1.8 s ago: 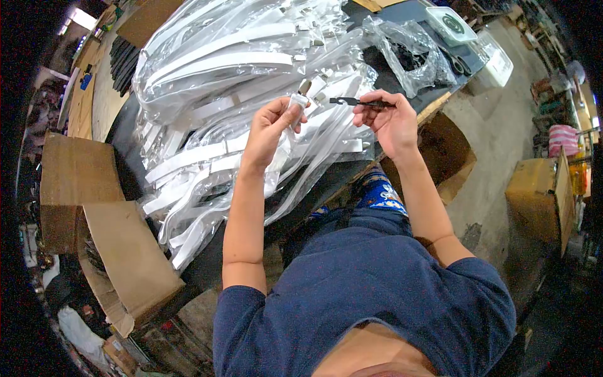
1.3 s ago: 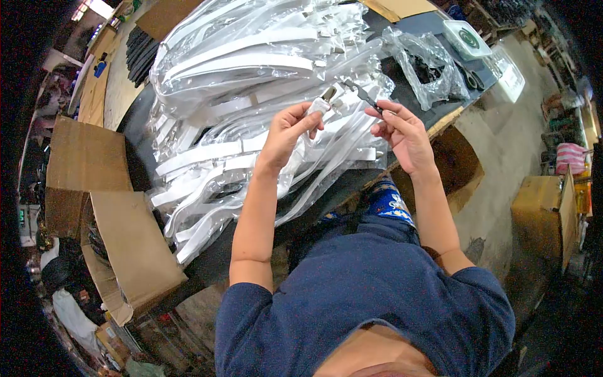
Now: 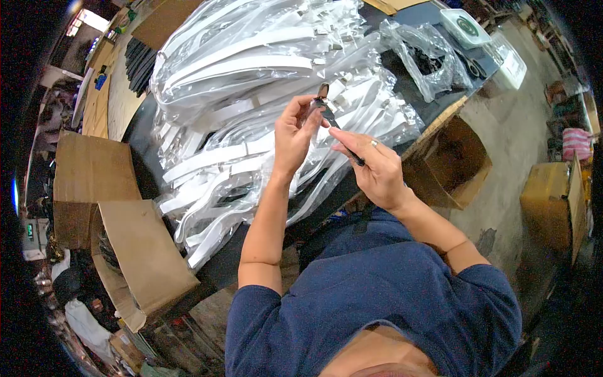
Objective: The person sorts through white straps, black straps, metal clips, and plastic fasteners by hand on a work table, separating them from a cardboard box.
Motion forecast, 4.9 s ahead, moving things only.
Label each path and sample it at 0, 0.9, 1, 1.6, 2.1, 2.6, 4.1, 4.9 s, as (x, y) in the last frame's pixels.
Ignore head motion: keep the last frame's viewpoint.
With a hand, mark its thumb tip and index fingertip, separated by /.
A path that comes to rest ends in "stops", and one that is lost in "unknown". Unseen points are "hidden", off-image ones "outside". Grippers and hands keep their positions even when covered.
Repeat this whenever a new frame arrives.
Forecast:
white suspender strap in clear sleeve: (300, 174) (322, 183) (328, 183) (323, 169) (337, 171) (321, 176) (337, 171) (319, 177)
black plastic hanger hook: (337, 130) (383, 130) (384, 126) (370, 111) (360, 108) (364, 110) (359, 109) (344, 112)
left hand: (321, 111)/(322, 102) (330, 129)/(330, 118) (338, 131)/(337, 120) (322, 120)/(319, 107) (339, 122)/(325, 102) (319, 120)/(308, 103) (350, 118)/(356, 97) (339, 114)/(346, 104)
right hand: (356, 158)/(336, 129) (379, 164)/(378, 143) (378, 159)/(379, 138) (369, 146)/(370, 128) (361, 146)/(362, 130) (364, 150)/(370, 123) (369, 144)/(372, 131) (346, 149)/(350, 137)

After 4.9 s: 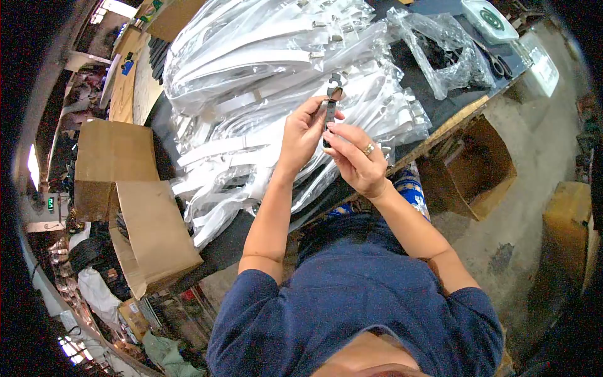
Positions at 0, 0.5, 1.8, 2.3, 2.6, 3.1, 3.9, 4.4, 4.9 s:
white suspender strap in clear sleeve: (303, 174) (301, 172) (265, 149) (264, 147) (269, 147) (268, 151) (273, 152) stops
black plastic hanger hook: (331, 108) (326, 103) (337, 88) (347, 98) (352, 101) (359, 107) (366, 113) (368, 116) (363, 109)
left hand: (328, 110)/(337, 99) (325, 114)/(331, 96) (330, 121)/(335, 95) (334, 121)/(337, 99) (347, 116)/(346, 99) (352, 121)/(352, 106) (357, 126)/(355, 116) (357, 126)/(355, 116) (354, 123)/(357, 111)
right hand: (328, 148)/(329, 135) (329, 143)/(328, 132) (346, 103)/(345, 84) (346, 107)/(352, 80) (353, 108)/(357, 96) (362, 113)/(366, 103) (369, 119)/(371, 109) (369, 118)/(372, 111) (363, 115)/(368, 102)

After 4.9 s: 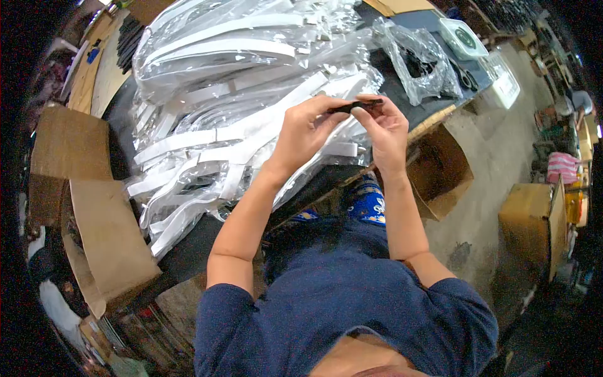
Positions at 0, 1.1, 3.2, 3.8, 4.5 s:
white suspender strap in clear sleeve: (256, 139) (281, 145) (290, 137) (284, 136) (278, 136)
black plastic hanger hook: (354, 106) (359, 87) (365, 95) stops
black suspender strap in clear sleeve: hidden (92, 255) (50, 228) (73, 239) (75, 241)
left hand: (344, 119)/(349, 106) (98, 285)/(96, 282) unknown
right hand: (353, 112)/(359, 100) (358, 87)/(362, 97) (363, 92)/(370, 99) stops

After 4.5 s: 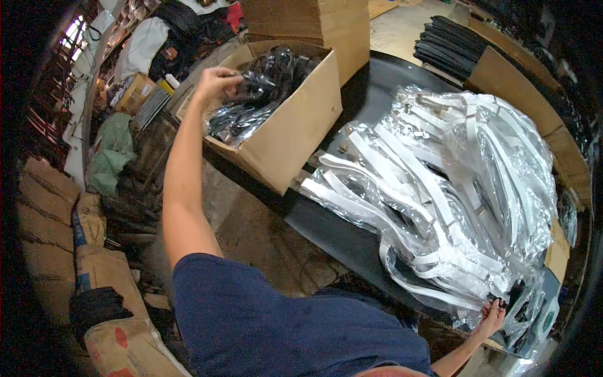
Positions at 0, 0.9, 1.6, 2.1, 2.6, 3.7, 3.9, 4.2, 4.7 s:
white suspender strap in clear sleeve: (450, 256) (445, 257) (446, 257) (449, 256) (450, 272) (518, 221) (537, 201) (586, 139) (590, 180)
black plastic hanger hook: (498, 301) (495, 302) (494, 301) (509, 295) (527, 272) hidden hidden hidden hidden
black suspender strap in clear sleeve: (269, 74) (281, 76) (272, 87) (259, 46) (211, 59) (245, 9) outside outside (534, 77)
left hand: (240, 79)/(236, 80) (272, 77)/(270, 73) (275, 114)/(276, 110) outside unknown
right hand: (499, 301)/(497, 302) (498, 301)/(495, 305) (498, 301)/(494, 305) (507, 294)/(506, 292) (531, 276)/(527, 268) unknown

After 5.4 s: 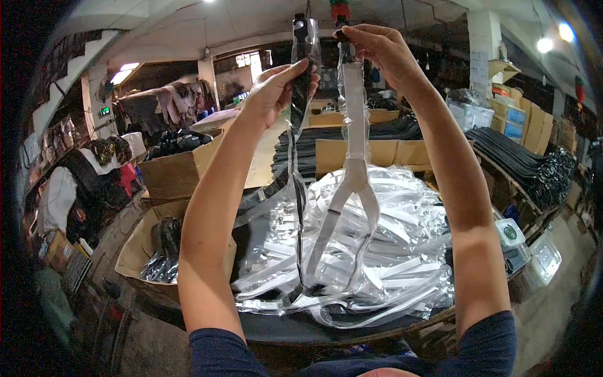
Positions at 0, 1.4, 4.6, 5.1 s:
white suspender strap in clear sleeve: (355, 172) (353, 175) (381, 280) (364, 258)
black plastic hanger hook: (343, 30) (350, 32) (476, 220) hidden
black suspender strap in clear sleeve: (296, 168) (308, 174) (262, 180) (260, 184)
left hand: (304, 61)/(311, 70) (320, 60)/(338, 67) (232, 13)/(230, 15) unknown
right hand: (350, 30)/(343, 35) (353, 33)/(346, 36) (467, 217)/(483, 211) unknown

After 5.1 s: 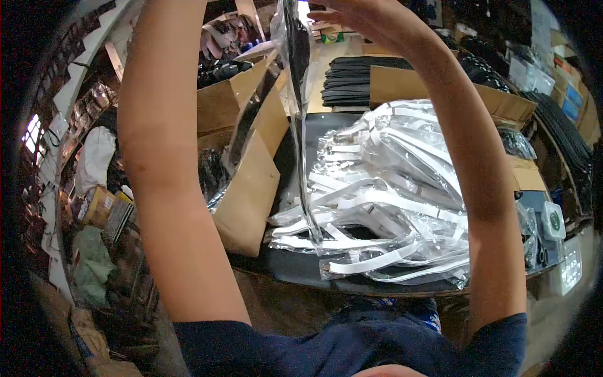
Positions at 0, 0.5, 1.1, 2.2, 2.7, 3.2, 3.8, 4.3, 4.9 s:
black suspender strap in clear sleeve: (306, 109) (298, 115) (323, 91) (301, 94) (290, 119) (161, 143) (150, 161) (216, 172) (223, 156)

